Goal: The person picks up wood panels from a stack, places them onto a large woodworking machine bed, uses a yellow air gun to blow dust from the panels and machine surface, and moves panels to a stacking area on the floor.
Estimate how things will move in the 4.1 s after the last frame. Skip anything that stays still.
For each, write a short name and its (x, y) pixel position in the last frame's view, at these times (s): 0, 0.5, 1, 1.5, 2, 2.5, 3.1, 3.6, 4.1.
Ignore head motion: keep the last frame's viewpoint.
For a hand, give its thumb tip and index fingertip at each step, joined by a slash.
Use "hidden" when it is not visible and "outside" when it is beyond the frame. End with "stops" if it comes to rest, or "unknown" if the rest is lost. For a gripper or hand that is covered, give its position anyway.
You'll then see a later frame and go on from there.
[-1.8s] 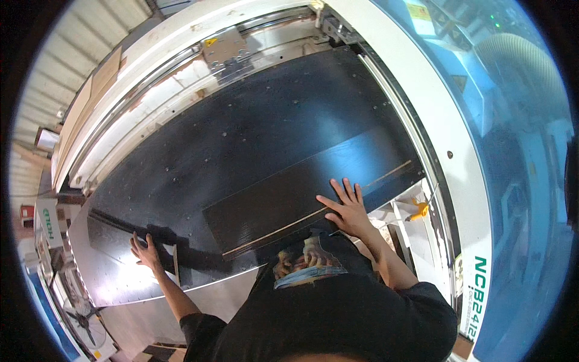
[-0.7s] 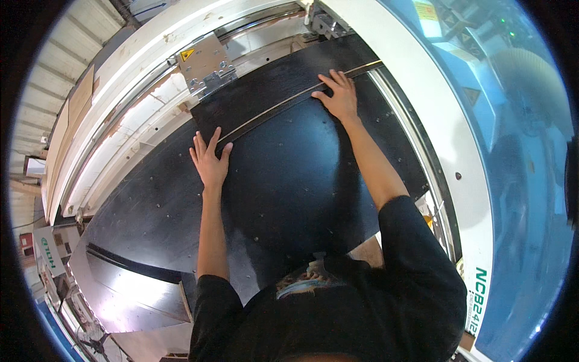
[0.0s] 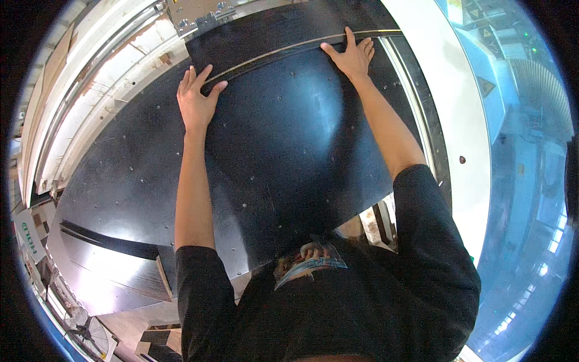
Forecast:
black grooved wood panel: (288, 32) (281, 36) (285, 31) (288, 32) (289, 30) (347, 21) stops
left hand: (223, 83)/(209, 65) (225, 81)/(188, 65) (223, 85)/(189, 71) (225, 85)/(191, 71) (230, 85)/(197, 71) (237, 187)/(220, 168) (145, 264)/(134, 270) (147, 268)/(133, 275) (272, 224)/(269, 205)
right hand: (320, 48)/(349, 28) (323, 48)/(351, 26) (321, 48)/(349, 28) (321, 47)/(349, 28) (324, 47)/(348, 29) (338, 32)/(357, 27) (320, 113)/(324, 99) (342, 187)/(348, 176) (322, 253)/(318, 258)

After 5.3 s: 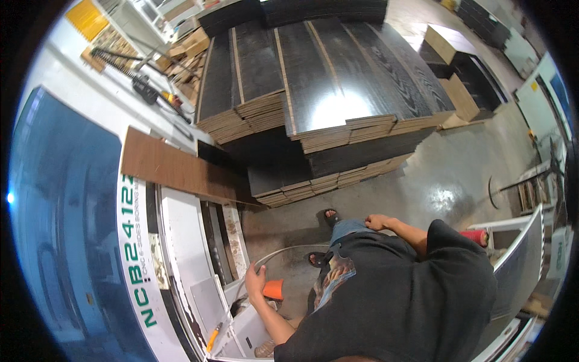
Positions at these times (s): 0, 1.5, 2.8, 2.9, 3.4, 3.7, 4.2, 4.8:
black grooved wood panel: (312, 77) (337, 79) (353, 82) (363, 87) (391, 116) (390, 121) (362, 134) (357, 159)
small stack of black wood panels: hidden hidden (365, 81) (372, 87) (391, 119) (392, 123) (388, 122) (383, 147)
black grooved wood panel: (259, 62) (297, 81) (308, 83) (310, 81) (330, 65) stops
left hand: (265, 267)/(255, 262) (280, 134)/(276, 140) (289, 149)/(285, 151) (290, 149)/(286, 151) (307, 130)/(291, 115) (344, 87)/(334, 71) (329, 39)/(317, 45) (278, 84)/(264, 105)
right hand: (363, 225)/(365, 226) (376, 115)/(378, 111) (390, 133)/(383, 139) (407, 140)/(400, 146) (461, 170)/(448, 170) (460, 174)/(450, 176) (448, 183)/(440, 179) (458, 174)/(446, 174)

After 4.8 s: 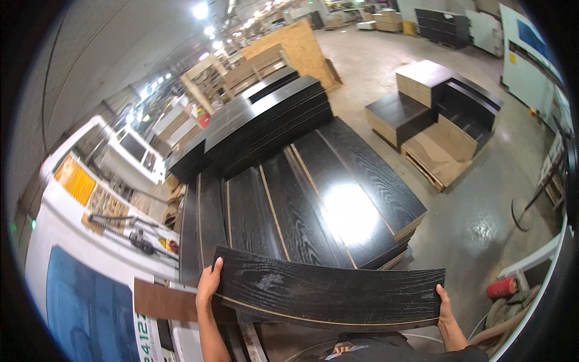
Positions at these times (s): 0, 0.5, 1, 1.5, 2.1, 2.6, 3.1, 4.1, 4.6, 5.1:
black grooved wood panel: (327, 292) outside outside outside outside outside outside outside stops
small stack of black wood panels: (327, 299) outside outside outside outside outside outside outside stops
left hand: (220, 259)/(221, 271) outside unknown
right hand: (440, 284)/(427, 284) (326, 311)/(323, 314) (259, 355)/(266, 357) outside outside outside outside outside outside outside

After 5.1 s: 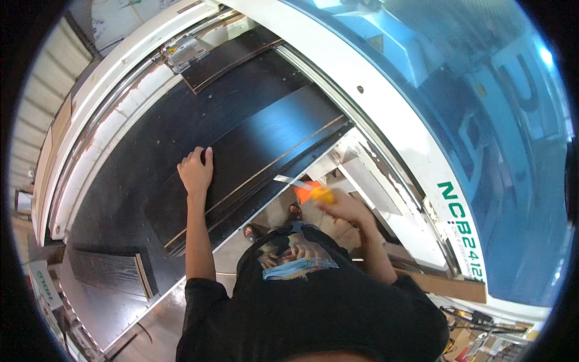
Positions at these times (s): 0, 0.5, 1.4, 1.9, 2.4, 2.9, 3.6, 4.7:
black grooved wood panel: (233, 58) (233, 58) (233, 58) (206, 72) (170, 115) (167, 131) (140, 191) (106, 266)
yellow air gun: (321, 195) (341, 149) (301, 158) (382, 172) (370, 172) stops
left hand: (208, 150)/(202, 151) (216, 150)/(210, 150) (223, 145)/(210, 133) (201, 111)/(188, 98) (167, 169)/(160, 160) (148, 198)/(132, 197) (113, 252)/(110, 258) (147, 256)/(134, 263)
right hand: (316, 205)/(319, 203) (330, 152)/(333, 156) (296, 166)/(301, 168) (376, 171)/(384, 170) (290, 98)/(292, 88) (244, 79)/(254, 65) (227, 112)/(231, 116) (193, 218)/(191, 218)

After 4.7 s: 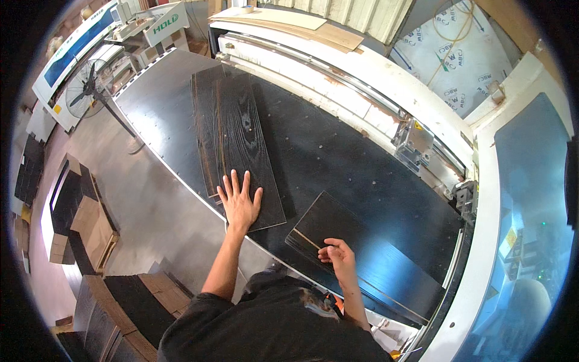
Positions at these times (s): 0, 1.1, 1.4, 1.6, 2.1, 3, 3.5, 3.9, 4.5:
black grooved wood panel: (242, 145) (227, 132) stops
black grooved wood panel: (366, 261) (366, 261) (359, 267) (363, 260) (400, 206) (421, 199) (427, 196) (422, 200) (423, 200)
left hand: (259, 190)/(246, 173) (217, 151)/(200, 145) (215, 153)/(198, 148) (219, 151)/(203, 139) (346, 195)/(356, 178) (387, 188)/(393, 177) (390, 187)/(395, 169) stops
right hand: (329, 247)/(325, 242) (364, 275)/(370, 266) (363, 299)/(373, 284) (368, 287)/(376, 273) (405, 229)/(414, 218) (433, 225)/(449, 231) (428, 220)/(447, 225) stops

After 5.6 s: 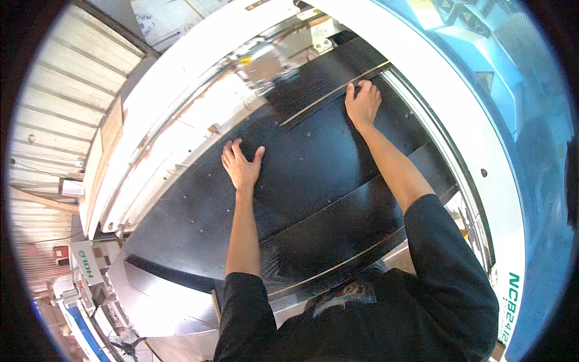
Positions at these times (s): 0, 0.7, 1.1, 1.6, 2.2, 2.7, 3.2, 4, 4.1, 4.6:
left hand: (262, 149)/(238, 140) (290, 181)/(267, 157) (290, 178)/(268, 154) (298, 189)/(290, 169) (297, 194)/(290, 178) unknown
right hand: (350, 86)/(358, 85) (334, 99)/(336, 102) (298, 218)/(299, 214) (301, 200)/(302, 197) stops

